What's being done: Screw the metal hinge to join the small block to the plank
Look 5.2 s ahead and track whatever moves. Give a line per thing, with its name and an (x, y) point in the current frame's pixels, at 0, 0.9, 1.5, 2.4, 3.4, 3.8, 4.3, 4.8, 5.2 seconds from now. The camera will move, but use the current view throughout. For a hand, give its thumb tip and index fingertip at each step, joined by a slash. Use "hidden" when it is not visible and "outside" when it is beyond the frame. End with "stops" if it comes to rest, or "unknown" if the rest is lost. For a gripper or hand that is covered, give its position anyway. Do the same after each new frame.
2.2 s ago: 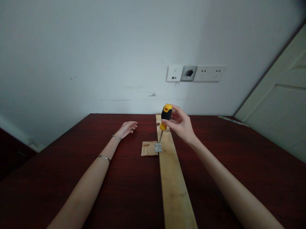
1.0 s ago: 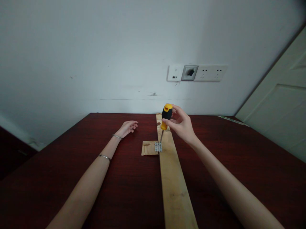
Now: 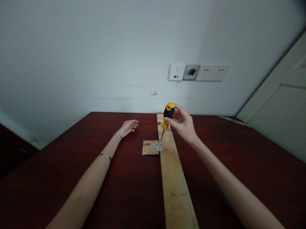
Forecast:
left hand: (135, 121)/(138, 122) (136, 121)/(138, 123) (136, 121)/(138, 122) (138, 121)/(140, 122) (168, 112)/(171, 103) (169, 113)/(171, 102) (165, 114)/(167, 101) (166, 115)/(169, 101) (161, 106)/(163, 99)
right hand: (166, 119)/(169, 105) (165, 120)/(169, 106) (165, 121)/(168, 106) (163, 120)/(167, 112) (166, 120)/(164, 110) (164, 120)/(164, 113) (163, 122)/(163, 112) (167, 121)/(164, 109) (161, 122)/(164, 111)

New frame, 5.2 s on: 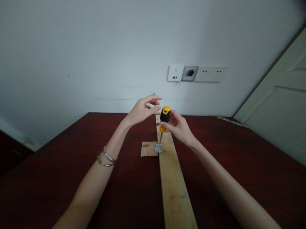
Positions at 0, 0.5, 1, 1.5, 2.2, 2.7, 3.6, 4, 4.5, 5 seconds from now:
left hand: (160, 108)/(163, 101) (167, 118)/(165, 110) (162, 116)/(160, 109) (162, 117)/(161, 112) (157, 110)/(157, 110) (144, 107)/(145, 109) (139, 117)/(138, 122) (140, 119)/(139, 123) (139, 120)/(139, 124) (142, 124)/(142, 125)
right hand: (161, 124)/(163, 113) (161, 123)/(161, 111) (163, 123)/(163, 112) (163, 123)/(161, 113) (161, 124)/(163, 113) (166, 121)/(166, 106) (163, 122)/(167, 105) (160, 120)/(164, 112) (163, 119)/(163, 106) (165, 118)/(163, 110)

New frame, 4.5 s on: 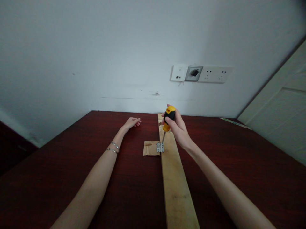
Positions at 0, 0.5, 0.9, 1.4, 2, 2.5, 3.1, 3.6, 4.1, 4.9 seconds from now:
left hand: (142, 119)/(141, 123) (145, 123)/(144, 124) (150, 152)/(154, 135) (154, 162)/(158, 140) (153, 159)/(156, 144) stops
right hand: (166, 118)/(166, 106) (169, 118)/(167, 109) (167, 118)/(168, 109) (167, 118)/(171, 110) (166, 118)/(168, 110) (167, 116)/(169, 105) (167, 116)/(166, 108) (168, 116)/(168, 107) stops

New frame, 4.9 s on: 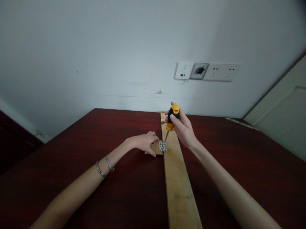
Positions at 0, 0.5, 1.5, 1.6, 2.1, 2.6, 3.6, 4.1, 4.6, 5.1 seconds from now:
right hand: (171, 115)/(171, 104) (171, 116)/(173, 109) (173, 116)/(170, 108) (177, 113)/(170, 109) (172, 115)/(171, 108) (170, 118)/(173, 111) (177, 113)/(172, 104) (171, 115)/(174, 110) (170, 116)/(171, 109) (170, 116)/(168, 114)

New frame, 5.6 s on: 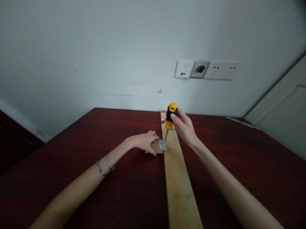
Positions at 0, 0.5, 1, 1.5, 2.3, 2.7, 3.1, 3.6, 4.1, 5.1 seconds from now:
right hand: (171, 115)/(169, 112) (172, 115)/(169, 108) (169, 118)/(168, 111) (168, 118)/(168, 111) (166, 121)/(170, 111) (167, 119)/(174, 111) (172, 117)/(169, 109) (169, 117)/(174, 108) (174, 114)/(172, 108) (170, 117)/(171, 108)

